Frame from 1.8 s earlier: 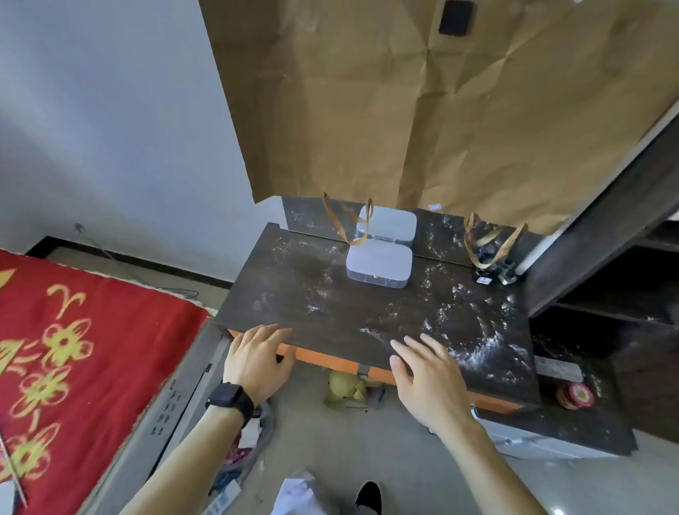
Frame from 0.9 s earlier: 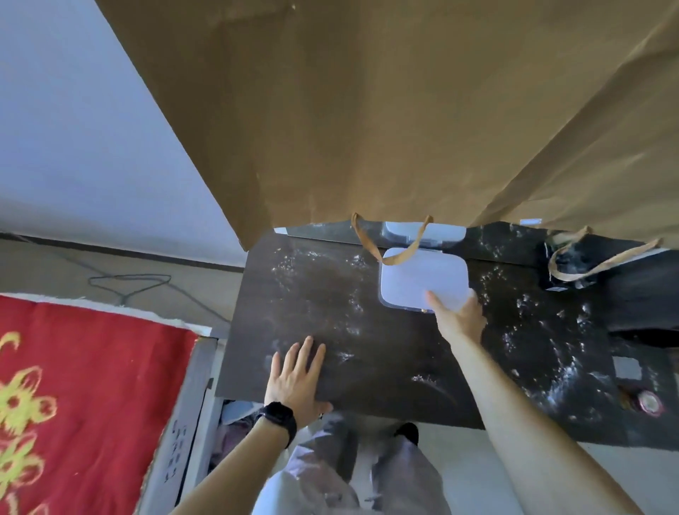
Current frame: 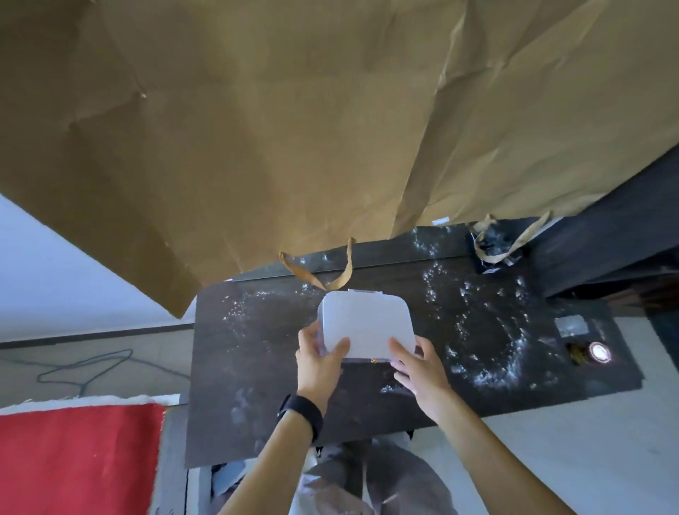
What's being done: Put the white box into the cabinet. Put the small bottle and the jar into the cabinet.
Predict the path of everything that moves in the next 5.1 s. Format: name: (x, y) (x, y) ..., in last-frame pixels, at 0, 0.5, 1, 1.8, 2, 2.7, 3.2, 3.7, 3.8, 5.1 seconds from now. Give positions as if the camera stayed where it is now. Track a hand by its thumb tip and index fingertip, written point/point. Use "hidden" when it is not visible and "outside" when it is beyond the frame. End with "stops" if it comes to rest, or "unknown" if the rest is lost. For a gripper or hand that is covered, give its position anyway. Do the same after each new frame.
white box: (366, 325) (554, 336) outside (640, 251) (654, 251) stops
flat clear plastic case: (571, 326) (571, 326) (571, 326) (571, 326) (571, 326) (571, 326) (575, 330) (670, 314) (658, 296) (629, 258)
small jar with pink flower lid: (592, 353) (592, 353) (592, 353) (592, 353) (592, 353) (594, 356) (609, 354) outside outside (659, 249)
left hand: (347, 336)/(326, 324) (531, 353)/(511, 342) outside outside (672, 303)/outside (585, 347)/(567, 321) (566, 340)/(552, 327) (678, 332)/(667, 332) (667, 313)/(657, 312) (641, 271)/(627, 285)
right hand: (389, 340)/(403, 337) (554, 365)/(568, 357) outside (644, 259)/(632, 264) (671, 292)/(660, 283) (606, 369)/(592, 337) (618, 364)/(605, 337) outside outside (673, 285)/outside

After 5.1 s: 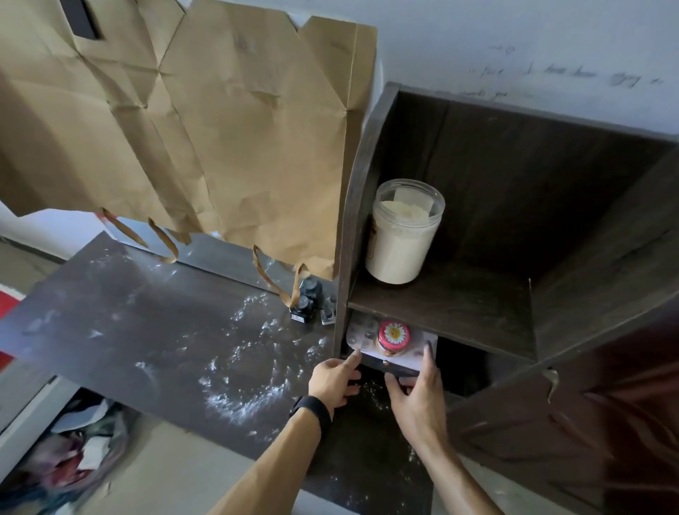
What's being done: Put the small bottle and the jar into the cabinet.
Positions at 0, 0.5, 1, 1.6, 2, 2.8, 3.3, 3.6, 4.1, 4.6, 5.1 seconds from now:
black bottle with white label: (302, 309) (302, 309) (299, 312) (213, 357) (343, 408) (452, 376) (454, 376) (455, 362) (462, 355) (455, 352) (455, 352)
small clear bottle with black cap: (328, 314) (328, 314) (328, 314) (302, 350) (409, 464) outside outside outside outside (437, 387) (443, 376)
left hand: (358, 348)/(356, 364) (297, 335)/(280, 324) (304, 317)/(288, 307) (224, 363)/(214, 352) (360, 421)/(341, 398) (470, 400)/(441, 367) (453, 441)/(462, 394) (452, 423)/(466, 369) (471, 404)/(479, 360) (387, 361)/(393, 309) (376, 343)/(379, 290)
right hand: (387, 379)/(424, 346) (302, 399)/(317, 380) (308, 331)/(332, 319) (289, 347)/(299, 350) (394, 464)/(399, 463) outside outside outside outside (432, 389)/(442, 381) (429, 407)/(453, 378)

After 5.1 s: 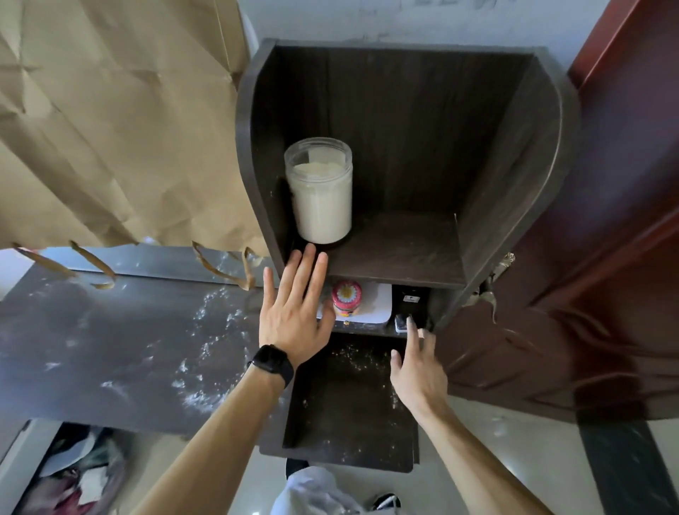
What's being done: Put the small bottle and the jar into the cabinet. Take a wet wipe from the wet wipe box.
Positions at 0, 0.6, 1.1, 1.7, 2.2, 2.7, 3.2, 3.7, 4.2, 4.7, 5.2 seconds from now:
small clear bottle with black cap: (403, 323) (410, 306) (407, 305) (407, 305) (407, 305) (407, 305) hidden hidden hidden hidden hidden
left hand: (326, 304)/(317, 253) (327, 303)/(319, 253) (329, 304)/(317, 253) (330, 305)/(319, 253) (275, 395)/(281, 352) (325, 486)/(348, 444) unknown
right hand: (394, 353)/(412, 322) (390, 339)/(406, 308) (396, 353)/(409, 319) (386, 375)/(377, 336) (343, 395)/(356, 409) outside unknown

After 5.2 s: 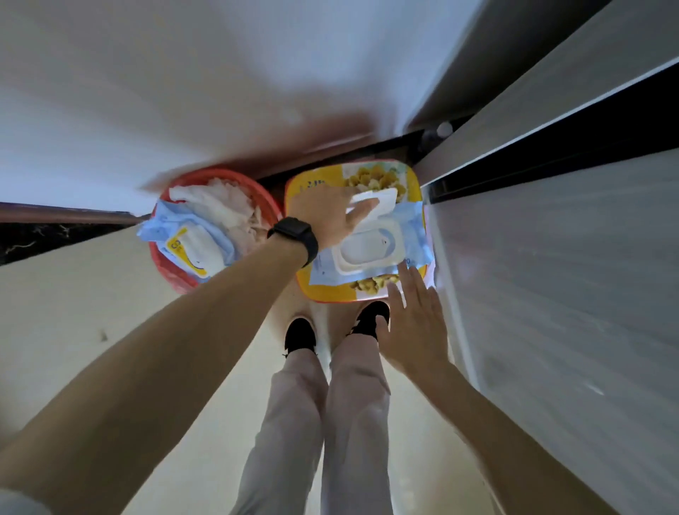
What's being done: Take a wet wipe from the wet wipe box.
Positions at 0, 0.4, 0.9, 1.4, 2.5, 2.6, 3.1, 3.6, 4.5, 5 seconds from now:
blue wet wipe pack with flip lid: (370, 244) (363, 239) (360, 242) (361, 242) (362, 243) (360, 241) (369, 245) (375, 238) (374, 255) (376, 333)
white wet wipe: hidden hidden hidden hidden hidden (359, 245) (503, 315) (448, 372) (460, 376) hidden
left hand: (368, 201)/(355, 187) (339, 269)/(339, 228) (322, 236)/(333, 223) (314, 256)/(336, 231) (340, 266)/(335, 229) (340, 264)/(334, 227) (339, 285)/(351, 245) (371, 294)/(391, 242) (395, 315)/(400, 274) unknown
right hand: (382, 320)/(393, 288) (376, 238)/(391, 232) (334, 261)/(330, 258) (367, 240)/(366, 242) (367, 242)/(365, 248) (379, 241)/(374, 244) (598, 322)/(590, 336) (507, 378)/(502, 385) (516, 370)/(513, 375) unknown

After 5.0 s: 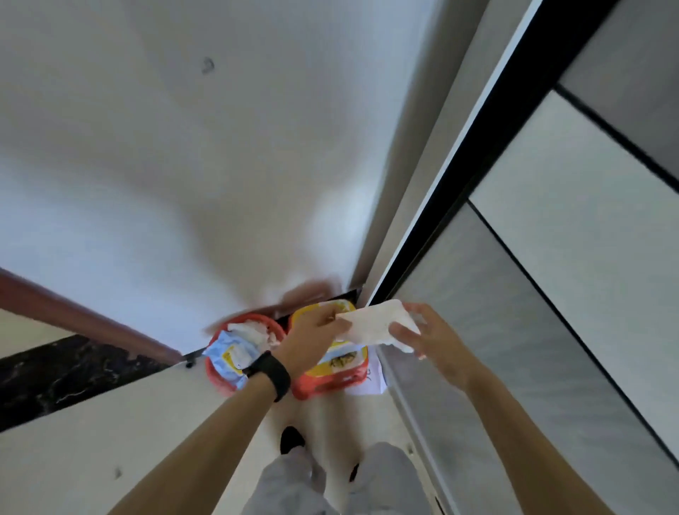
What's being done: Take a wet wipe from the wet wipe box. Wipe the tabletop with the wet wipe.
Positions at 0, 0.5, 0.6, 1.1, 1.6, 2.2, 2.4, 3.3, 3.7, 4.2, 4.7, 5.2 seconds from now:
white wet wipe: (376, 323) outside outside hidden hidden hidden hidden hidden hidden hidden hidden hidden
left hand: (350, 325)/(353, 329) outside outside unknown
right hand: (387, 332)/(392, 315) outside outside unknown

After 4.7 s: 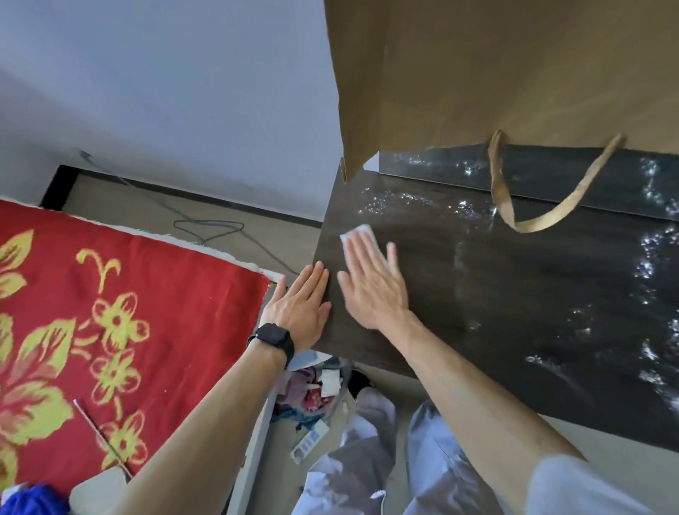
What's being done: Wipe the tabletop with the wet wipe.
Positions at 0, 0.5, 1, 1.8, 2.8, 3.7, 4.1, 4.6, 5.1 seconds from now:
white wet wipe: (360, 240) (501, 221) (454, 262) (349, 213) (587, 345) (623, 302) (589, 251) (634, 234) (591, 219)
left hand: (328, 298)/(324, 264) (332, 300)/(323, 267) (324, 338)/(317, 302) (294, 362)/(289, 324) (358, 349)/(357, 312) (399, 342)/(396, 303) (410, 328)/(405, 292) (426, 318)/(411, 283) (428, 315)/(407, 287)
right hand: (344, 270)/(352, 237) (459, 232)/(497, 219) (427, 289)/(454, 262) (335, 247)/(344, 214) (540, 355)/(585, 347) (577, 311)/(616, 299) (553, 268)/(582, 245) (583, 246)/(626, 233) (551, 238)/(587, 214)

